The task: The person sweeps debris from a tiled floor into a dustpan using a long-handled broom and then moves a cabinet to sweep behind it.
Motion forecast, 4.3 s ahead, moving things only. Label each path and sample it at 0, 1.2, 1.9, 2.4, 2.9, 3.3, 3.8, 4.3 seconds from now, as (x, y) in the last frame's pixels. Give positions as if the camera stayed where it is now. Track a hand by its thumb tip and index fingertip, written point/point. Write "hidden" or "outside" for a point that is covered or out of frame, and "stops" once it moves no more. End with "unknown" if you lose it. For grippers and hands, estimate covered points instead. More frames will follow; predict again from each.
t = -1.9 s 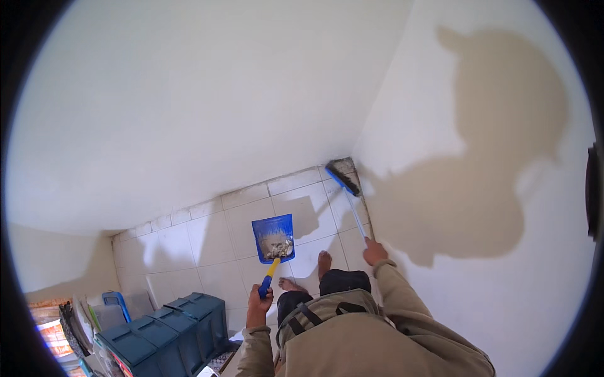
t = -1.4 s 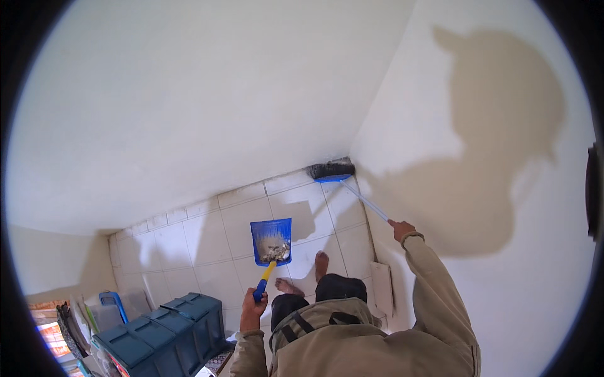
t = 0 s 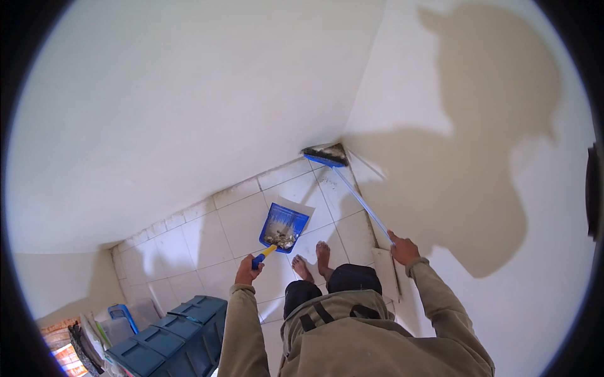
blue long-handled broom: (343, 179) (322, 217) (309, 216) (307, 206) (292, 211) (269, 203) (272, 233) (266, 254)
blue dustpan with yellow handle: (280, 233) (281, 232) (276, 228) (274, 230) (272, 233) (259, 244) (256, 246) (261, 251)
left hand: (254, 256)/(258, 259) (269, 237)/(271, 240) (260, 239)/(263, 243) (258, 247)/(261, 250) (259, 259)/(261, 260) (248, 264)/(250, 265) (246, 270)/(249, 272) (247, 271)/(248, 274)
right hand: (395, 246)/(391, 230) (352, 275)/(354, 263) (349, 269)/(350, 254) (350, 270)/(350, 253) (357, 273)/(355, 257) (317, 235)/(313, 226) (354, 279)/(352, 260) (333, 294)/(330, 282)

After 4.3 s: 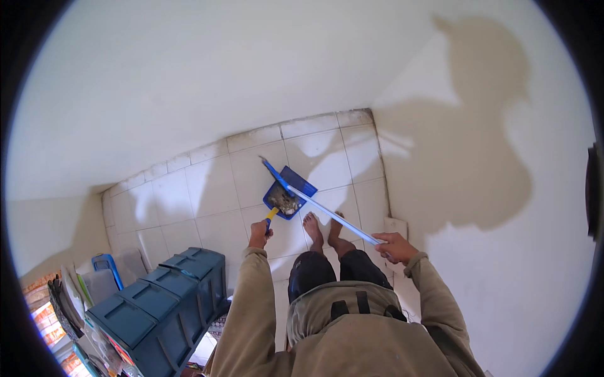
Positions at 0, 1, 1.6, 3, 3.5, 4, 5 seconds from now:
blue long-handled broom: (309, 199) (366, 224) (358, 244) (348, 306) (346, 327) (353, 250) (382, 316)
blue dustpan with yellow handle: (286, 199) (300, 248) (301, 254) (300, 266) (291, 283) (268, 290) (310, 305)
left hand: (267, 220)/(268, 223) (278, 274)/(281, 277) (289, 282)/(289, 284) (301, 317)/(304, 312) (292, 332)/(297, 327) (285, 333)/(288, 328) (308, 340)/(310, 337)
right hand: (380, 249)/(374, 237) (391, 283)/(391, 270) (403, 298)/(400, 282) (430, 307)/(432, 308) (384, 301)/(384, 296) (429, 252)/(430, 248) (411, 361)/(411, 355)

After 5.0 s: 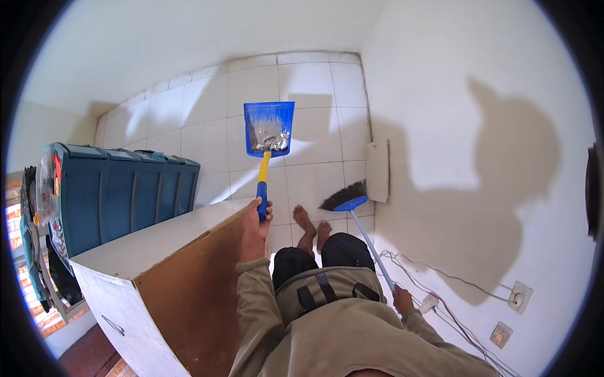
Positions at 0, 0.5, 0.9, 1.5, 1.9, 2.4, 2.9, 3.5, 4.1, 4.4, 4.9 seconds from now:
blue long-handled broom: (357, 221) (357, 200) (372, 257) (370, 260) (384, 254) (336, 258) (343, 257) (342, 258) (367, 247) (365, 240) (347, 249)
blue dustpan with yellow handle: (268, 140) (288, 167) (296, 195) (299, 218) (305, 231) (309, 233) (306, 236) (306, 237) (312, 237) (312, 239) (302, 282)
left hand: (259, 199)/(262, 200) (274, 230)/(277, 228) (284, 254)/(286, 251) (283, 255)/(283, 254) (286, 242)/(285, 244) (291, 242)/(291, 245) (286, 250)/(286, 252) (286, 253)/(287, 256) (294, 276)/(296, 276) (304, 282)/(307, 281) (312, 307)/(315, 304)
right hand: (395, 292)/(394, 288) (385, 271)/(385, 267) (401, 321)/(401, 316) (409, 334)/(413, 330) (397, 328)/(405, 314) (376, 327)/(378, 313) (376, 320)/(378, 306) (373, 316)/(376, 301) (392, 296)/(391, 297) (392, 269)/(393, 269) (385, 268)/(386, 266)

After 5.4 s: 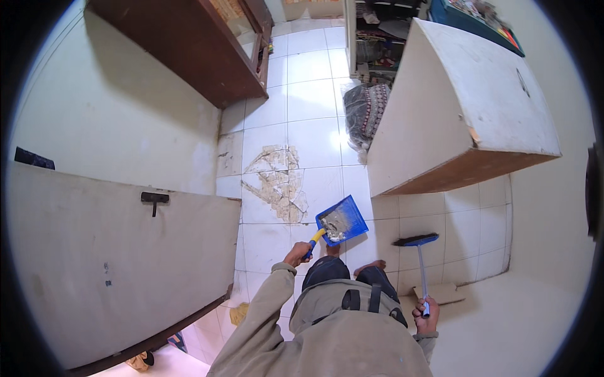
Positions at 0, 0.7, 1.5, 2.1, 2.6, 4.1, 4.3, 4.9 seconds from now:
blue long-handled broom: (421, 259) (400, 249) (371, 247) (345, 249) (329, 254) (355, 302) (353, 305) (356, 311)
blue dustpan with yellow handle: (338, 223) (312, 218) (275, 241) (257, 256) (257, 258) (267, 259) (265, 258) (261, 258)
left hand: (311, 246)/(312, 250) (287, 243)/(290, 246) (248, 267)/(252, 269) (219, 271)/(219, 272) (218, 276)/(216, 272) (237, 263)/(237, 256) (241, 265)/(241, 259) (254, 262)/(255, 257)
right hand: (429, 298)/(428, 299) (412, 295)/(412, 294) (397, 294)/(395, 294) (370, 294)/(369, 287) (347, 307)/(350, 297) (358, 374)/(362, 360) outside/(361, 366) (358, 376)/(365, 369)

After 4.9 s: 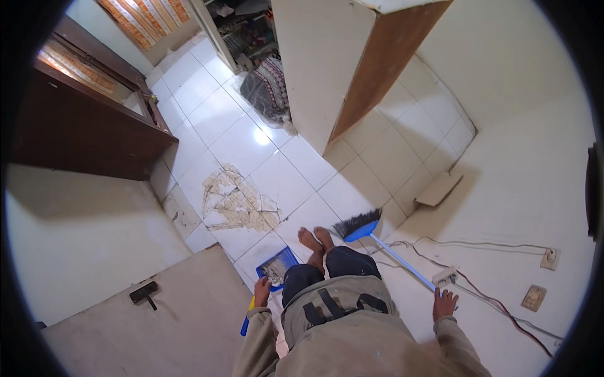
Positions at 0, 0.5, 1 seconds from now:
left hand: (270, 280)/(267, 276) (275, 275)/(273, 270) (274, 264)/(272, 260)
right hand: (441, 298)/(440, 288) (442, 298)/(444, 286) (389, 265)/(388, 259)

